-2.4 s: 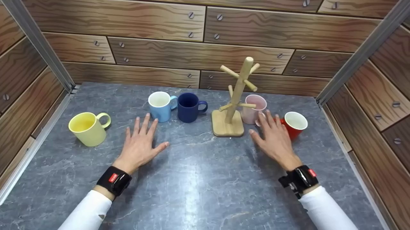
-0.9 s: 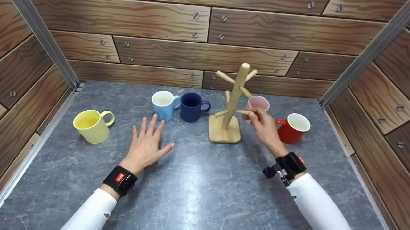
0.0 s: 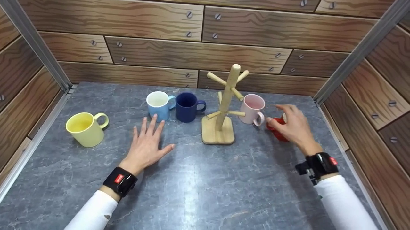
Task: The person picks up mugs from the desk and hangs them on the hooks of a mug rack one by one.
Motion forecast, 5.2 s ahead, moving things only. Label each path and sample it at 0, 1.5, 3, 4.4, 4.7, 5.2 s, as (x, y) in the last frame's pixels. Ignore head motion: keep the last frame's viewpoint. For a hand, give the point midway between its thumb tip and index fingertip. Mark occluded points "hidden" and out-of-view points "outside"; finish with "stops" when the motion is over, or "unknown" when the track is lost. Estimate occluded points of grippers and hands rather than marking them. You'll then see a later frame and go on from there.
red mug: (279, 130) (282, 129) (233, 147) (212, 131) stops
right hand: (275, 116) (285, 123) (242, 139) (222, 129) stops

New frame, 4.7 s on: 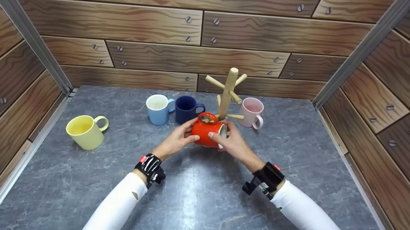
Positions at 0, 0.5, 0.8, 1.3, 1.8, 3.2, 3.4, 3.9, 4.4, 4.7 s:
wooden mug rack: (225, 104) (225, 104) (225, 104) (225, 104) (225, 104) (225, 104) (225, 106) (225, 110) (222, 113) (221, 114)
left hand: (206, 130) (207, 130) (209, 131) (209, 134) (208, 134) (215, 125) (215, 124) (211, 121) (207, 116) (207, 115)
right hand: (220, 131) (222, 131) (224, 130) (227, 131) (231, 135) (249, 122) (247, 123) (245, 130) (234, 138) (230, 141)

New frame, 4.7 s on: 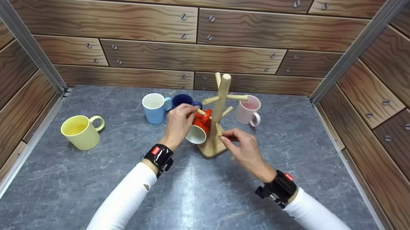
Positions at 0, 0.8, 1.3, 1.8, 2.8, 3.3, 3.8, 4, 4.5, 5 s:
pink mug: (248, 110) (248, 110) (248, 110) (248, 110) (240, 114) (240, 113) (244, 115) (245, 120) (242, 138) (235, 152)
left hand: (204, 113) (189, 121) (179, 128) (172, 133) unknown
right hand: (227, 139) (256, 121) (256, 110) (252, 103) (247, 101) (246, 104) (251, 105) (251, 109) (247, 129) (242, 143)

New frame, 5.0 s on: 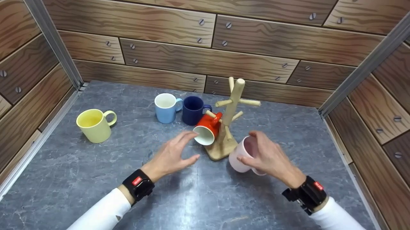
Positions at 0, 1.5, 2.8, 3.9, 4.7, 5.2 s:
pink mug: (244, 155) (220, 155) (215, 151) (218, 149) (219, 146) (224, 147)
left hand: (205, 148) (227, 159) (218, 150) (220, 151) (218, 149) (203, 141)
right hand: (250, 148) (237, 158) (236, 141) (236, 135) (236, 132) (243, 133)

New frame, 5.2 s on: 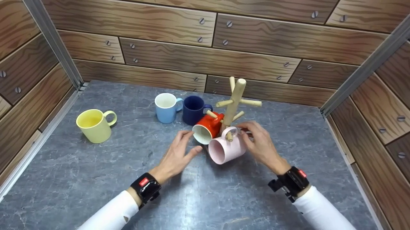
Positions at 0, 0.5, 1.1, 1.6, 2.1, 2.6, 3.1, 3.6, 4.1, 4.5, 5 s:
yellow mug: (95, 126) (95, 126) (95, 126) (95, 126) (95, 126) (104, 128) (101, 127) (109, 120) (137, 120) (164, 129) (187, 135)
left hand: (204, 141) (185, 137) (154, 125) (135, 116) (121, 114) (116, 116) (111, 117) (112, 110) (135, 110) (166, 117) (190, 122)
right hand: (244, 133) (253, 133) (259, 135) (260, 137) (261, 137) (262, 138) (261, 139) (262, 138) (261, 139) (259, 135) (236, 136)

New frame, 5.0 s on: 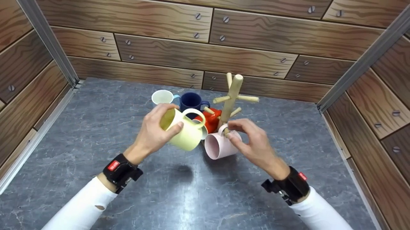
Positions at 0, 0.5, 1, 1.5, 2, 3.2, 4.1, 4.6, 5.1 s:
wooden mug rack: (227, 112) (227, 112) (227, 112) (227, 112) (227, 112) (227, 112) (227, 112) (236, 94) (235, 95)
yellow mug: (183, 130) (193, 130) (197, 122) (200, 116) (202, 114) (213, 115) (216, 116) stops
left hand: (187, 119) (197, 119) (201, 107) (197, 96) (199, 96) (211, 100) (223, 102) (224, 107) (223, 106)
right hand: (233, 132) (218, 129) (224, 121) (228, 117) (229, 119) (239, 115) (264, 102) (258, 103) (258, 103)

